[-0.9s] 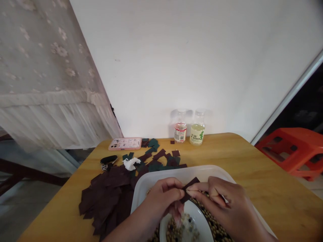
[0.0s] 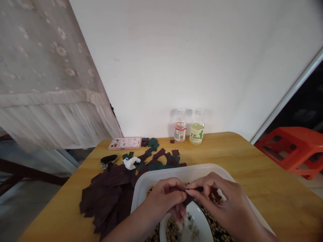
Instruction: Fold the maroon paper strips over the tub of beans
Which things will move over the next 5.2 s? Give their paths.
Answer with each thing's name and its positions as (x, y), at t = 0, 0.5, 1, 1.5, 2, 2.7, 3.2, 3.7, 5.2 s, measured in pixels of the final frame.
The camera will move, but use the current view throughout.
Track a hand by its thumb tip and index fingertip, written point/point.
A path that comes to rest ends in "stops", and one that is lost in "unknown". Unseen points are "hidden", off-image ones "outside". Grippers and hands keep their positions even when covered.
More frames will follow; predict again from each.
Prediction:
maroon paper strip: (190, 195) (188, 189) (190, 189) (189, 187) (189, 189) (187, 190) (189, 194) stops
left hand: (189, 193)/(185, 196) (187, 189)/(183, 192) (188, 190)/(184, 191) (186, 189)/(183, 192) (189, 194)/(188, 189) (187, 193)/(195, 191) (189, 197)/(199, 195) (189, 195)/(197, 193) (192, 191)/(189, 191)
right hand: (193, 188)/(208, 200) (194, 186)/(209, 197) (196, 186)/(223, 207) (196, 186)/(223, 209) (194, 189)/(217, 210) (199, 185)/(221, 207) (199, 186)/(222, 208) (200, 183)/(225, 206) (194, 188)/(203, 198)

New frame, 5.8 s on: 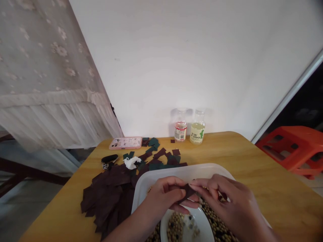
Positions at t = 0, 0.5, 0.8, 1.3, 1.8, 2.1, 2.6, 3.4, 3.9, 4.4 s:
right hand: (199, 185)/(216, 202) (199, 184)/(220, 206) (199, 183)/(220, 202) (200, 182)/(222, 201) (201, 182)/(221, 205) (199, 185)/(218, 209) (199, 186)/(219, 209) (198, 188)/(218, 213) (197, 187)/(217, 210) (197, 188)/(216, 210)

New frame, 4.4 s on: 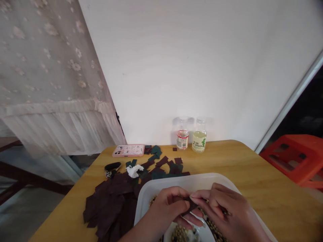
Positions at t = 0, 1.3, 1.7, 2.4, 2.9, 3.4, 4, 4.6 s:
maroon paper strip: (191, 204) (190, 203) (189, 201) (191, 205) (190, 202) (191, 202) (188, 196) (188, 197)
left hand: (196, 204)/(193, 204) (195, 201)/(190, 199) (193, 199)/(190, 199) (197, 202)/(194, 203) (195, 201)/(192, 200) (194, 199)/(193, 201) (190, 195)/(191, 198) (191, 195)/(192, 197)
right hand: (201, 197)/(220, 221) (201, 196)/(221, 218) (202, 195)/(221, 220) (200, 196)/(218, 220) (202, 193)/(221, 218) (202, 193)/(223, 219) (203, 193)/(224, 218) (204, 192)/(226, 217)

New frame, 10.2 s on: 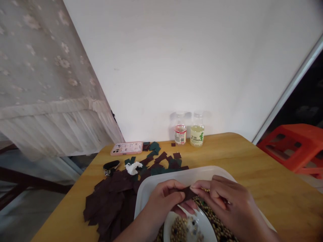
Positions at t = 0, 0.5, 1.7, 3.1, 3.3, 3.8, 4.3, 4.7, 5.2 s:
maroon paper strip: (188, 194) (188, 194) (188, 193) (189, 202) (190, 199) (190, 202) (186, 194) (184, 195) (182, 194)
left hand: (189, 192)/(187, 194) (190, 191)/(187, 193) (191, 192)/(188, 193) (194, 200)/(202, 201) (193, 198)/(200, 199) (193, 197)/(198, 199) (191, 193)/(192, 195) (190, 194)/(190, 195) (185, 197)/(188, 194)
right hand: (200, 187)/(223, 213) (200, 187)/(223, 211) (200, 189)/(216, 211) (200, 191)/(221, 216) (200, 189)/(222, 215) (200, 191)/(215, 214) (202, 188)/(222, 215) (199, 192)/(217, 217) (199, 195)/(220, 221)

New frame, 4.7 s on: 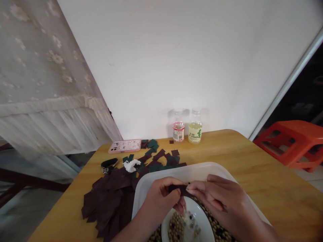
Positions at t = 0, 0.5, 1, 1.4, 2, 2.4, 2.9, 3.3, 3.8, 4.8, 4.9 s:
maroon paper strip: (181, 190) (179, 189) (179, 190) (180, 192) (180, 192) (181, 190) (184, 195) (185, 189) (184, 184) (184, 189) (184, 189)
left hand: (187, 189)/(187, 190) (182, 192)/(185, 190) (182, 190)/(186, 190) (183, 194)/(188, 193) (187, 193)/(190, 194) (189, 193)/(195, 195) (188, 191)/(191, 188) (185, 190)/(185, 185) (183, 184)/(183, 180) (186, 189)/(185, 185) (186, 189)/(186, 186)
right hand: (195, 187)/(213, 210) (195, 190)/(216, 215) (195, 191)/(217, 215) (194, 192)/(216, 216) (194, 193)/(216, 217) (196, 191)/(214, 213) (198, 191)/(209, 213) (197, 192)/(203, 210) (198, 187)/(213, 209) (198, 187)/(209, 208) (198, 186)/(206, 203)

